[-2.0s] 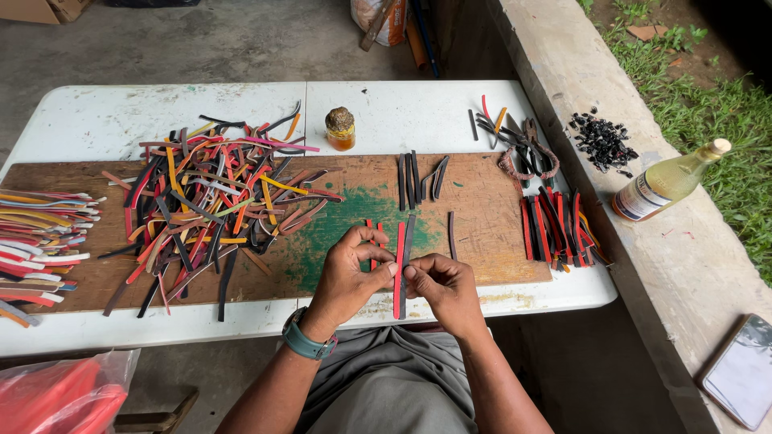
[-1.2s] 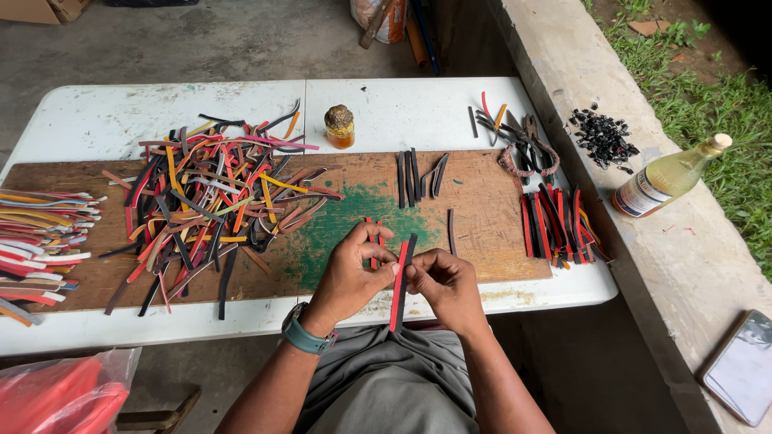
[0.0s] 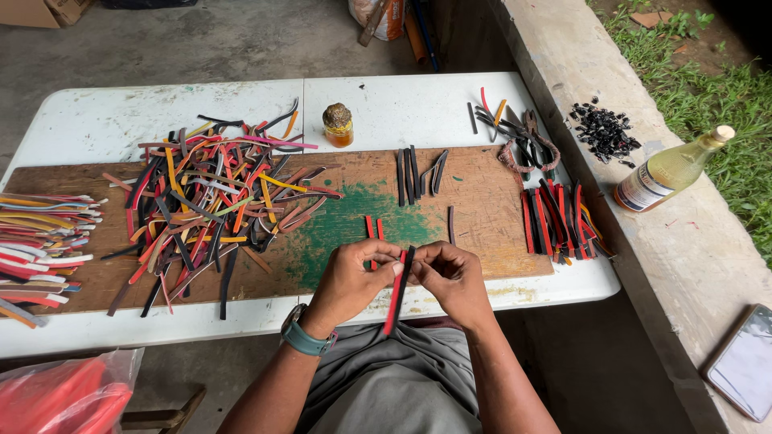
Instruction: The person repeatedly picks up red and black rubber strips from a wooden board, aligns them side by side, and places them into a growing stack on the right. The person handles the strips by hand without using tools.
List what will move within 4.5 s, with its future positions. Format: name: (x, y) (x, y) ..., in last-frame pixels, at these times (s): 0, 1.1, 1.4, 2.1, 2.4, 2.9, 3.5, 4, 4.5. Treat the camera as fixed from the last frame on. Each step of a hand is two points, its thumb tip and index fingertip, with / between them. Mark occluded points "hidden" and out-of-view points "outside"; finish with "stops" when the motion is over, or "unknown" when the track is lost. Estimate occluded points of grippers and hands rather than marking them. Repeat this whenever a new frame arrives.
red rubber strip: (394, 293) (399, 298) (399, 300) (419, 292) (470, 260) (536, 218) hidden hidden hidden
black rubber strip: (401, 292) (405, 296) (405, 300) (426, 291) hidden hidden hidden hidden hidden
red rubber strip: (370, 230) (370, 230) (370, 230) (370, 230) (370, 230) (370, 230) (361, 236) (354, 235) (349, 237)
left hand: (397, 266)/(399, 252) (403, 265)/(402, 261) (404, 263)/(402, 260) (419, 260)/(418, 255) (399, 249)/(395, 232) (381, 259)/(368, 258) (358, 246)/(359, 247) (357, 250)/(354, 242) (352, 256)/(345, 249)
right hand: (415, 265)/(415, 262) (417, 265)/(415, 264) (417, 267)/(415, 266) (423, 265)/(424, 259) (542, 224)/(541, 211) (536, 202)/(542, 192) (471, 190)/(468, 189) (459, 196)/(440, 190) (398, 163)/(407, 167)

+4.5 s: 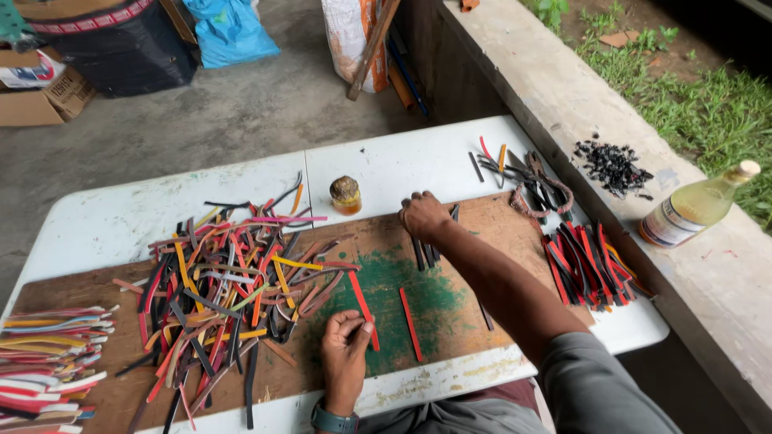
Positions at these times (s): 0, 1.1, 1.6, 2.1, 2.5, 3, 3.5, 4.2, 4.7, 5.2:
red rubber strip: (364, 310) (442, 344) (427, 361) (425, 379) (438, 370) (444, 382) (432, 375) (405, 365) (402, 370) (411, 363)
black rubber strip: (416, 245) (438, 317) (428, 327) (448, 344) (441, 335) (431, 335) (432, 344) (439, 346) (406, 373) (430, 379)
left hand: (368, 324)/(360, 315) (411, 348)/(420, 313) (410, 356)/(412, 304) (414, 370)/(411, 305) (417, 369)/(414, 306) (415, 370)/(416, 311) (418, 362)/(391, 297) (404, 350)/(392, 317) (404, 349)/(382, 328) (402, 346)/(381, 327)
right hand: (406, 216)/(415, 219) (431, 338)/(427, 334) (426, 349)/(420, 337) (431, 364)/(427, 349) (430, 365)/(426, 349) (424, 368)/(424, 356) (425, 359)/(429, 353) (426, 336)/(424, 335) (418, 352)/(419, 344) (431, 345)/(427, 338)

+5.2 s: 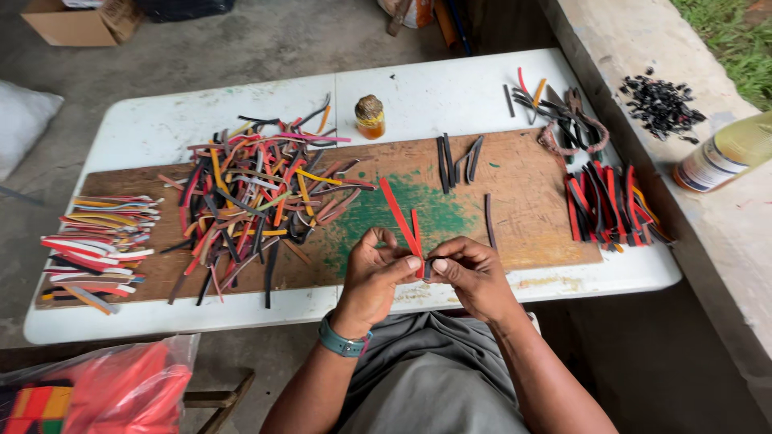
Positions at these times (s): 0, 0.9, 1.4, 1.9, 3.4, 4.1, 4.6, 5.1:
red rubber strip: (402, 225) (414, 232) (421, 242) (427, 242) (430, 265) (436, 274) (430, 281) (433, 287)
black rubber strip: (428, 268) (428, 242) (431, 245) (441, 246) (439, 268) (443, 275) (437, 283) (440, 289)
left hand: (413, 260)/(394, 243) (420, 269)/(405, 246) (423, 262)/(413, 232) (422, 261)/(425, 245) (427, 262)/(430, 250) (434, 269)/(429, 251) (428, 258)/(430, 239) (431, 261)/(427, 241)

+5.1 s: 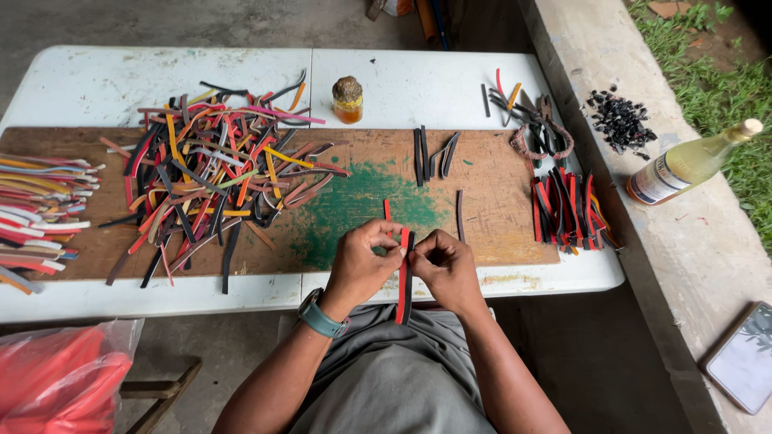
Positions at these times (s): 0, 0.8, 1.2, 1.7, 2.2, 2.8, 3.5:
red rubber strip: (403, 275) (411, 286) (416, 289) hidden hidden hidden hidden
black rubber strip: (409, 277) (419, 287) (423, 290) hidden hidden hidden hidden
red rubber strip: (387, 211) (387, 211) (387, 211) (387, 211) (387, 211) (351, 208) (371, 219)
left hand: (403, 248)/(400, 228) (408, 245)/(409, 248) (410, 244)/(413, 246) (420, 256)/(425, 239) (384, 230)/(372, 229) (372, 230)/(363, 224) (390, 246)/(393, 229)
right hand: (412, 253)/(416, 253) (422, 248)/(422, 249) (425, 247)/(424, 249) (471, 237)/(471, 235) (536, 163)/(532, 154) (465, 168)/(458, 172) (474, 207)/(456, 195)

